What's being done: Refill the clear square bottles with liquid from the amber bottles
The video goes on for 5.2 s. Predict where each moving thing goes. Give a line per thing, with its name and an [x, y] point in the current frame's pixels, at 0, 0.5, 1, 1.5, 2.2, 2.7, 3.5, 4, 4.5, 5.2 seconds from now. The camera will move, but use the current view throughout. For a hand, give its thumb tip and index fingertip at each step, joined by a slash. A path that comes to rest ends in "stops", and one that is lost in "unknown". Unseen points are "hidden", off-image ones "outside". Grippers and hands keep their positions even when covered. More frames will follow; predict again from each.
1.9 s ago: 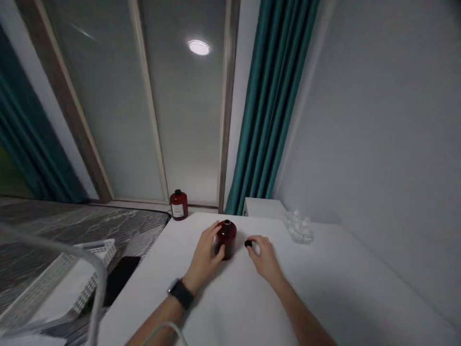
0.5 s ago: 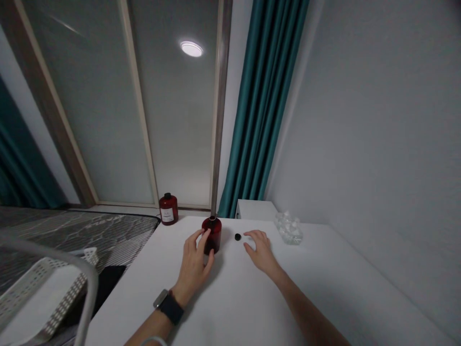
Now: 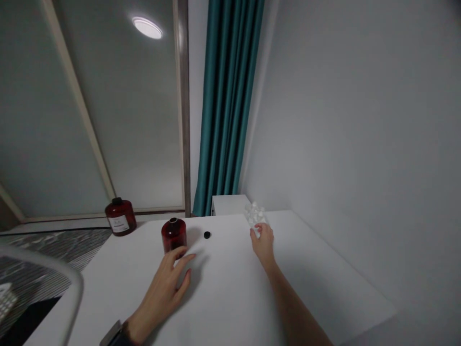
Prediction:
clear square bottle: [259, 222] [261, 223] [257, 224] [214, 248] [185, 282] [185, 282] [187, 279] [187, 278] [186, 281] [183, 283]
clear square bottle: [251, 212] [251, 212] [251, 212] [251, 212] [251, 212] [251, 212] [251, 212] [253, 212] [234, 224] [224, 234]
white pump dispenser with tube: [261, 212] [263, 213] [258, 215] [216, 234] [184, 270] [184, 268] [187, 265] [186, 264] [185, 267] [183, 270]
left hand: [187, 270]/[195, 257] [191, 273]/[199, 261] [190, 273]/[198, 262] [189, 270]/[195, 258] [190, 276]/[193, 269] [190, 272]/[191, 274] [192, 270]/[188, 270] [192, 270]/[188, 270] [192, 270]/[188, 269] [191, 285]/[183, 273]
right hand: [254, 230]/[254, 227] [257, 225]/[263, 222] [254, 228]/[261, 220] [222, 255]/[225, 237] [201, 295]/[198, 265] [201, 295]/[198, 262] [237, 233]/[237, 226] [249, 212]/[258, 208] [232, 227]/[240, 218] [230, 237]/[229, 235]

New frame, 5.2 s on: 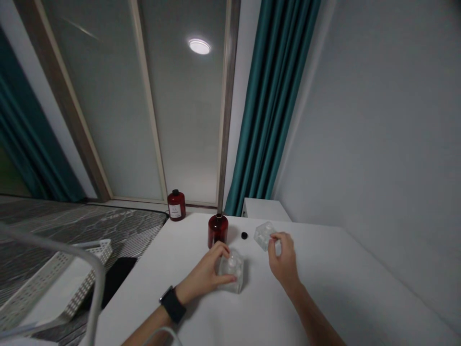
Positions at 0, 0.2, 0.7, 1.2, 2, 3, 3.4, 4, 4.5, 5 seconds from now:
white pump dispenser with tube: [233, 260] [234, 261] [235, 259] [235, 259] [235, 258] [235, 257] [235, 257] [240, 250] [248, 248] [257, 242]
left hand: [235, 277]/[228, 264] [232, 281]/[228, 257] [234, 284]/[228, 255] [233, 281]/[228, 256] [234, 280]/[229, 258] [235, 278]/[230, 257] [235, 280]/[231, 257] [231, 288]/[232, 255] [230, 286]/[230, 259] [229, 286]/[229, 258]
right hand: [271, 241]/[270, 239] [251, 261]/[246, 245] [235, 266]/[240, 238] [233, 268]/[237, 238] [233, 266]/[238, 239] [233, 267]/[239, 239] [236, 266]/[236, 240] [238, 260]/[240, 237] [247, 251]/[250, 234] [253, 245]/[260, 230]

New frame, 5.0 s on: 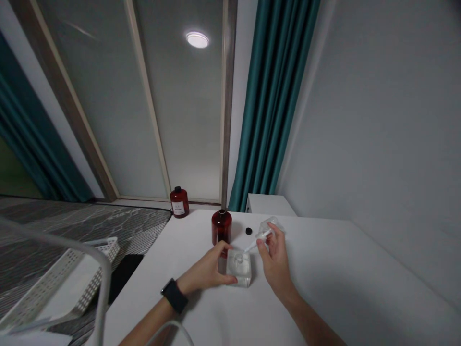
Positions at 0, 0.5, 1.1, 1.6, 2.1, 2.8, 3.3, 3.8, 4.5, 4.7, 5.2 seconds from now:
white pump dispenser with tube: [261, 237] [258, 238] [266, 234] [260, 242] stops
left hand: [234, 282]/[233, 255] [233, 282]/[233, 255] [234, 281]/[233, 255] [234, 280]/[234, 255] [234, 280]/[233, 255] [235, 279]/[234, 254] [234, 279]/[234, 253] [221, 244]/[222, 242] [227, 227]/[219, 212] [224, 226]/[220, 213] [227, 233]/[218, 214]
right hand: [257, 240]/[264, 226] [257, 241]/[261, 225] [267, 234]/[273, 230] [260, 243]/[255, 239] [257, 249]/[251, 242] [258, 251]/[249, 243] [258, 248]/[250, 241] [240, 277]/[239, 241] [237, 285]/[234, 250] stops

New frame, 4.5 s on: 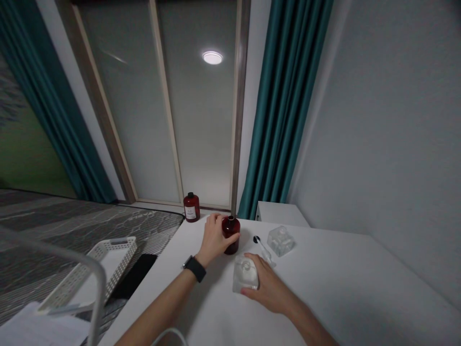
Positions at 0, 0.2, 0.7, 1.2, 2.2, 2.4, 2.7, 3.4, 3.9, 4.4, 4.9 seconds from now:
amber bottle: [230, 235] [230, 235] [229, 238] [226, 242] [229, 258] [229, 261] [228, 261] [225, 262] [224, 265] stops
clear square bottle: [246, 275] [245, 275] [249, 273] [253, 265] [254, 266] [255, 266] [254, 265] [254, 265] [256, 264] [253, 268] [253, 270]
left hand: [236, 233]/[229, 218] [233, 232]/[230, 219] [235, 239]/[227, 220] [230, 242]/[225, 222] [223, 260]/[230, 234] [227, 268]/[226, 241] [234, 274]/[229, 239] [233, 272]/[227, 242] [229, 284]/[228, 244] [226, 285]/[227, 246] [225, 284]/[226, 253]
right hand: [245, 292]/[243, 257] [245, 292]/[243, 258] [248, 290]/[246, 257] [251, 279]/[252, 248] [252, 281]/[251, 250] [250, 279]/[252, 250] [249, 277]/[253, 247] [247, 272]/[257, 243] [252, 273]/[263, 239] [251, 279]/[257, 240] [251, 285]/[253, 243]

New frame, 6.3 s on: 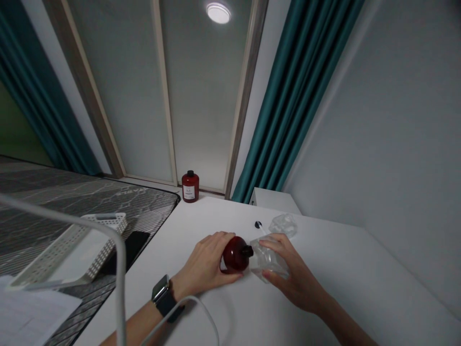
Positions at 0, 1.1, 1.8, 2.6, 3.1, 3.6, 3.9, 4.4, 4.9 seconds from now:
clear square bottle: [269, 259] [272, 258] [271, 256] [271, 253] [270, 252] [269, 250] [268, 250] stops
left hand: [239, 273]/[238, 239] [240, 274]/[238, 238] [242, 273]/[236, 236] [242, 270]/[235, 234] [242, 269]/[234, 234] [241, 267]/[234, 233] stops
right hand: [264, 269]/[258, 244] [265, 271]/[255, 245] [264, 269]/[252, 243] [264, 265]/[252, 239] [263, 264]/[251, 239] [262, 262]/[250, 237] stops

